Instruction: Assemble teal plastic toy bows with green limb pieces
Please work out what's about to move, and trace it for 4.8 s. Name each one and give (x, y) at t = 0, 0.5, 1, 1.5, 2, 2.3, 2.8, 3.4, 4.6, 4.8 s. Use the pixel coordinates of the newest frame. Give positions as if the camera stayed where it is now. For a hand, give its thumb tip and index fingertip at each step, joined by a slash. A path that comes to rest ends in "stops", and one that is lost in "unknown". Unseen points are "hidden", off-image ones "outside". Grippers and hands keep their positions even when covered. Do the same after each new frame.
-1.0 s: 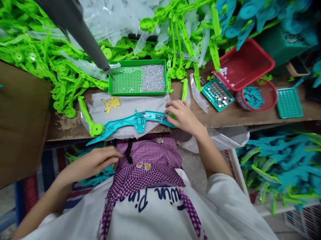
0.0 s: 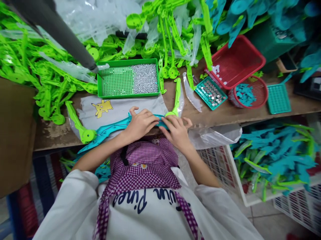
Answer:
left hand: (158, 122)/(159, 121) (159, 120)/(159, 122) (152, 122)/(152, 118) (144, 123)/(146, 120) (144, 125)/(148, 125) (145, 121)/(146, 122) (145, 118)/(145, 119) (139, 121)/(142, 120) (139, 120)/(140, 123) (138, 120)/(139, 123)
right hand: (161, 126)/(160, 119) (164, 127)/(161, 122) (161, 127)/(160, 124) (160, 127)/(160, 125) (160, 126)/(161, 127) (160, 126)/(162, 127) (150, 126)/(148, 119) (142, 121)/(144, 122) (141, 120)/(142, 120) (145, 121)/(143, 118)

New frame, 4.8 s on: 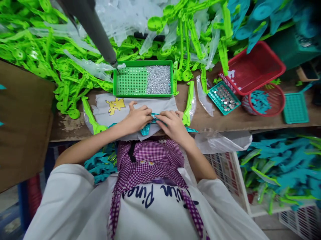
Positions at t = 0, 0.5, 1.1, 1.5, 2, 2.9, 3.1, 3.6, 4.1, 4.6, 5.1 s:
left hand: (149, 119)/(150, 122) (149, 122)/(150, 123) (160, 120)/(151, 120) (160, 118)/(152, 119) (161, 117)/(152, 119) (158, 116)/(152, 120) (157, 117)/(152, 119) (155, 121)/(161, 124) (156, 123)/(163, 127) (157, 119)/(173, 121) (157, 118)/(171, 121)
right hand: (158, 120)/(155, 118) (167, 124)/(165, 121) (167, 131)/(162, 123) (167, 129)/(164, 124) (167, 130)/(163, 124) (171, 131)/(167, 124) (169, 130)/(166, 123) (169, 133)/(165, 125) (168, 131)/(165, 125) (169, 132)/(166, 125) (171, 131)/(169, 120)

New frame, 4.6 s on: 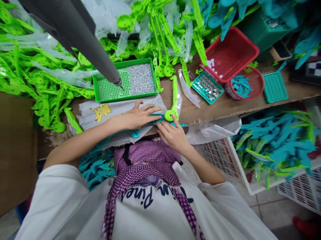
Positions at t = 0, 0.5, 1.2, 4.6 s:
right hand: (159, 130)/(155, 124) (160, 130)/(157, 119) (164, 131)/(160, 125) outside

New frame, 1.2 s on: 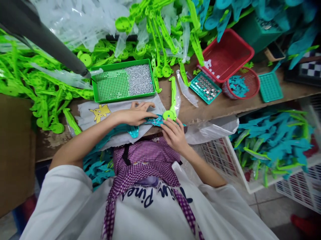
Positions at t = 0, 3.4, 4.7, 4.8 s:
right hand: (163, 131)/(158, 125) outside unknown

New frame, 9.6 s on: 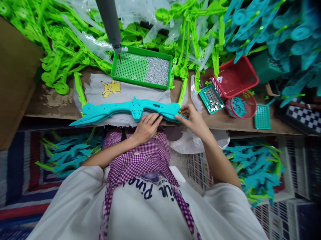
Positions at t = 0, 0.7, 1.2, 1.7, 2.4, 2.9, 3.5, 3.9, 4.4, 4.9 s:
grey electric screwdriver: (110, 23) (110, 23) (110, 23) (110, 23) (110, 23) (110, 23) (110, 23) (110, 23) (110, 23) outside
left hand: (157, 125)/(161, 117) (156, 125)/(161, 117) (155, 126)/(161, 117) (156, 125)/(161, 117) (137, 121)/(141, 111) (127, 111)/(127, 104) (128, 113)/(127, 105) stops
right hand: (174, 116)/(179, 112) (176, 116)/(177, 113) (175, 119)/(176, 117) (175, 122)/(175, 116) (165, 121)/(159, 111) (167, 119)/(162, 110) (140, 123)/(133, 115) (142, 123)/(133, 115) (154, 71)/(161, 34) (124, 2)/(133, 20)

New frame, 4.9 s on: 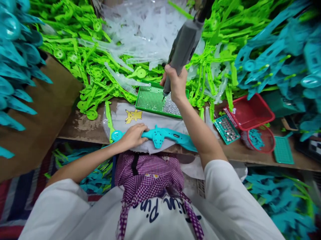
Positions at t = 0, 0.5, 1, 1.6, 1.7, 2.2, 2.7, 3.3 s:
grey electric screwdriver: (182, 53) (173, 74) (173, 77) (185, 70) (205, 85) (174, 110) (173, 92) (172, 74)
right hand: (163, 66)/(165, 72) (158, 82)/(155, 86) (157, 82)/(154, 87) (173, 74)/(164, 78) (183, 92)/(170, 91) (158, 122)/(154, 118) unknown

